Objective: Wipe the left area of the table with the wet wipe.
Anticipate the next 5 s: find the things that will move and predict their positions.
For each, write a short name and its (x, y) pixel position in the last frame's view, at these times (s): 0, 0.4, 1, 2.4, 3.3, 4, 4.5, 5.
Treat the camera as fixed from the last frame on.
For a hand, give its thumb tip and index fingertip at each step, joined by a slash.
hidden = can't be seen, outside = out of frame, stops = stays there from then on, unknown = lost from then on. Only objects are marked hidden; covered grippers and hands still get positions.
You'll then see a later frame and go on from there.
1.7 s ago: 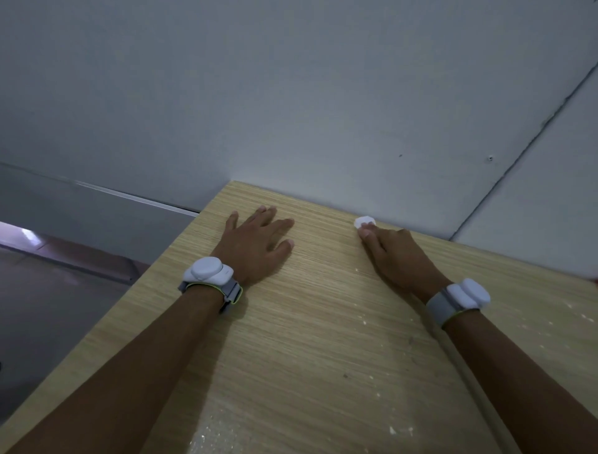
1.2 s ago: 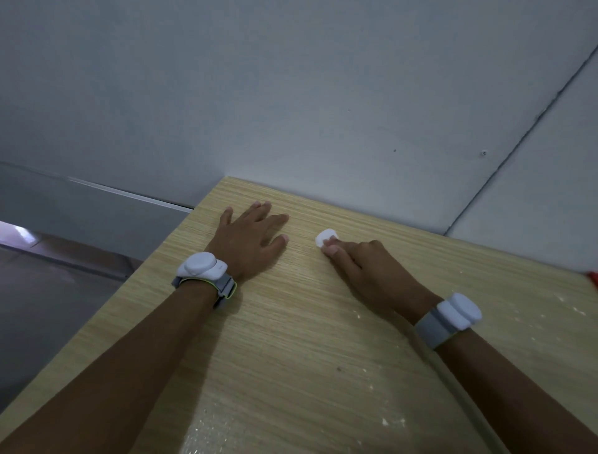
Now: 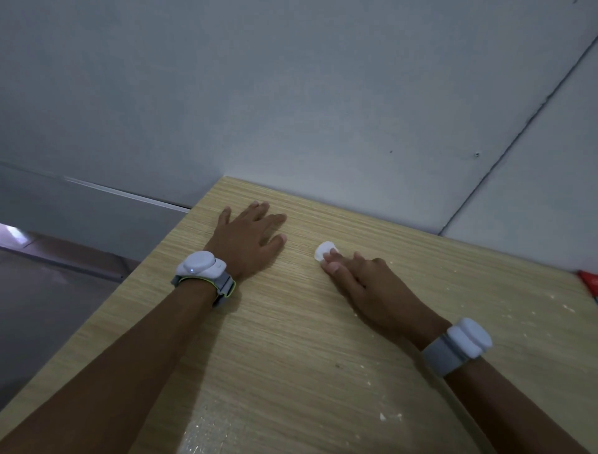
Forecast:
white wet wipe: (325, 251) (292, 266) (335, 257) (354, 289) (338, 311) (319, 297) (299, 316) (354, 311)
left hand: (283, 234)/(283, 212) (282, 235)/(283, 212) (276, 242)/(279, 224) (295, 293)/(297, 263) (294, 292)/(297, 262) (280, 279)/(286, 259) stops
right hand: (335, 266)/(324, 253) (307, 258)/(295, 272) (336, 279)/(330, 253) (377, 299)/(345, 286) (358, 317)/(335, 319) (342, 310)/(315, 310) (333, 325)/(301, 323) (376, 323)/(347, 315)

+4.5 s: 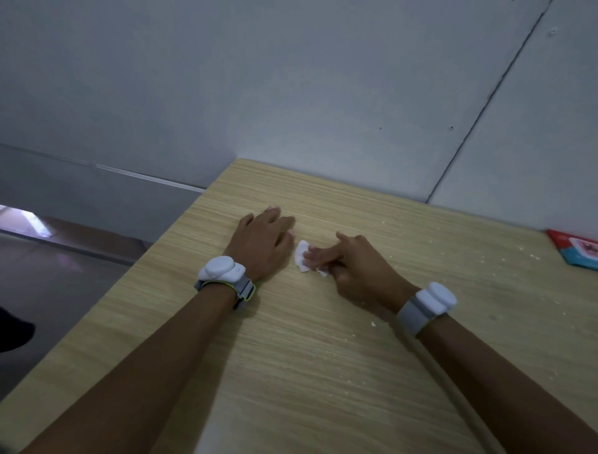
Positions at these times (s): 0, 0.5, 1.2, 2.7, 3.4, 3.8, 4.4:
white wet wipe: (305, 256) (349, 253) (325, 277) (303, 335) (326, 344) (342, 364) (334, 331)
left hand: (287, 232)/(292, 217) (288, 231)/(292, 218) (289, 234)/(291, 220) (293, 256)/(296, 237) stops
right hand: (332, 263)/(306, 261) (367, 262)/(343, 256) (352, 286)/(324, 278) (329, 349)/(302, 345) (355, 362)/(326, 352) (367, 375)/(341, 374) (359, 345)/(330, 337)

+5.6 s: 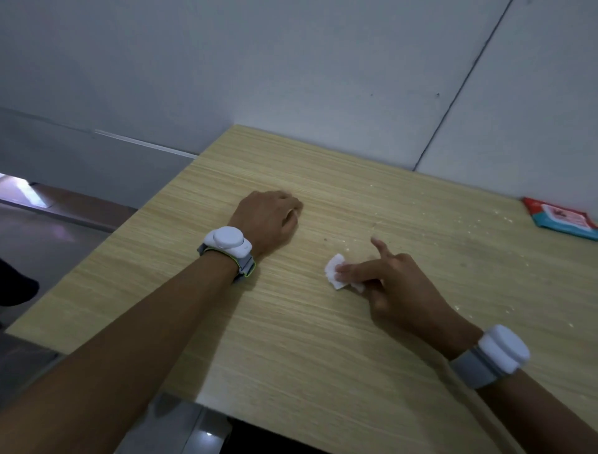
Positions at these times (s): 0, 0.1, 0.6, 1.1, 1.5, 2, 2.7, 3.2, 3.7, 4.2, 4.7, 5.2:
white wet wipe: (337, 271) (351, 261) (357, 294) (367, 307) (353, 286) (350, 273) (359, 245) (360, 246) (348, 237) (328, 253) (387, 242) (361, 243)
left hand: (292, 211)/(297, 206) (298, 208)/(294, 210) (321, 223)/(326, 208) (322, 219)/(325, 199) (320, 218)/(324, 198) (319, 217)/(324, 198) (319, 218)/(322, 200) (319, 218)/(322, 199) (319, 216)/(322, 198) (307, 212)/(320, 198) (321, 212)/(318, 206) (324, 212)/(325, 198)
right hand: (363, 285)/(338, 275) (374, 276)/(349, 262) (388, 304)/(361, 296) (403, 323)/(371, 314) (381, 300)/(352, 287) (370, 290)/(345, 280) (373, 255)/(356, 243) (375, 261)/(355, 254) (361, 254)/(340, 246) (353, 264)/(329, 256) (400, 256)/(383, 245) (378, 256)/(359, 246)

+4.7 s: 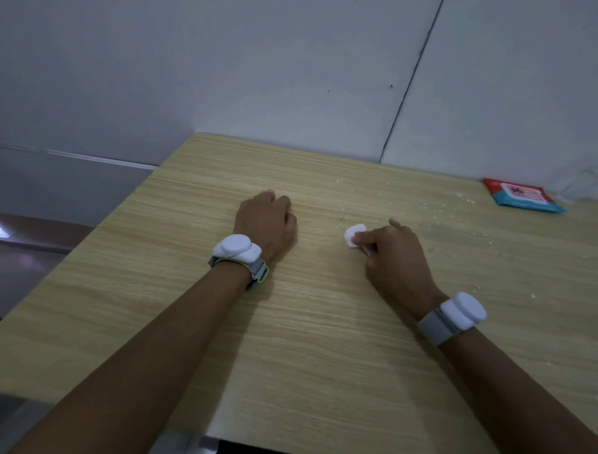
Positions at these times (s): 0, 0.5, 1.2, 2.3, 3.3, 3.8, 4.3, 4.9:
white wet wipe: (355, 236) (329, 240) (310, 252) (310, 283) (325, 211) (337, 202) (326, 205) (334, 197)
left hand: (288, 213)/(285, 207) (291, 212)/(291, 198) (298, 211)/(302, 197) (301, 216)/(308, 202) (305, 196)/(307, 182) stops
right hand: (368, 249)/(351, 239) (347, 251)/(328, 243) (337, 263)/(313, 258) (339, 295)/(311, 291) (339, 220)/(320, 217) (349, 212)/(335, 207) (342, 216)/(324, 210) (345, 205)/(333, 197)

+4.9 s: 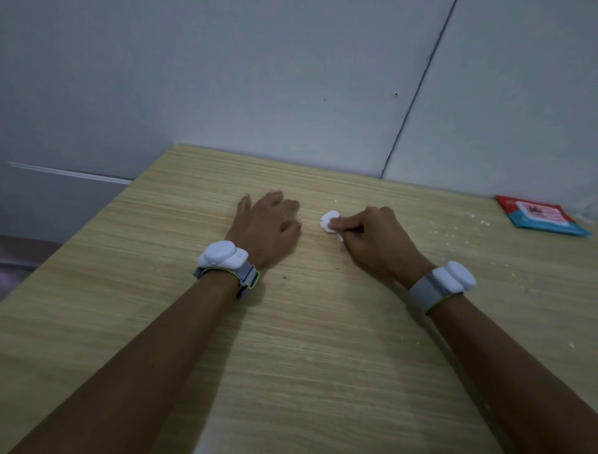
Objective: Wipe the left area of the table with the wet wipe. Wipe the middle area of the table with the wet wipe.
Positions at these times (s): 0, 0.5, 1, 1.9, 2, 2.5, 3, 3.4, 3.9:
white wet wipe: (331, 222) (337, 229) (323, 222) (328, 230) (328, 234) (323, 250) (328, 232) (335, 220) (364, 204)
left hand: (295, 219)/(296, 204) (297, 218)/(300, 209) (307, 209)/(308, 194) (303, 218)/(305, 186) (307, 226)/(308, 189) (283, 212)/(300, 194) (287, 208)/(293, 198) stops
right hand: (343, 231)/(329, 222) (352, 217)/(341, 205) (330, 226)/(330, 213) (343, 248)/(334, 218) (343, 247)/(334, 220) (324, 255)/(311, 225) (324, 242)/(317, 216) (319, 245)/(317, 216) (343, 219)/(347, 206)

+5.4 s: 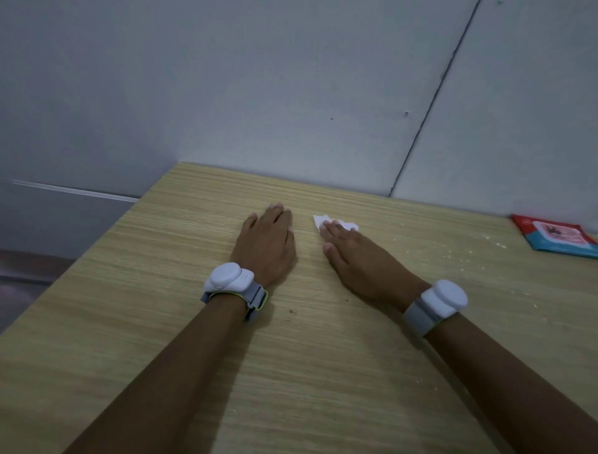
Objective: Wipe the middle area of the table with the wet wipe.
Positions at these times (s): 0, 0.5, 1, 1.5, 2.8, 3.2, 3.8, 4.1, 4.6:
white wet wipe: (335, 226) (346, 204) (363, 205) (360, 229) (382, 198) (401, 209) (390, 248) (409, 227) (382, 235)
left hand: (286, 227)/(288, 212) (286, 227)/(288, 213) (292, 228)/(292, 210) (315, 244)/(319, 219) (321, 220)/(324, 210) (330, 223)/(326, 202) (345, 249)/(337, 222) (350, 251)/(348, 227) (347, 249)/(346, 227)
right hand: (328, 246)/(323, 226) (341, 217)/(335, 206) (353, 216)/(352, 204) (358, 248)/(350, 227) (377, 207)/(373, 195) (393, 220)/(390, 208) (386, 265)/(375, 243) (400, 238)/(394, 223) (372, 252)/(366, 232)

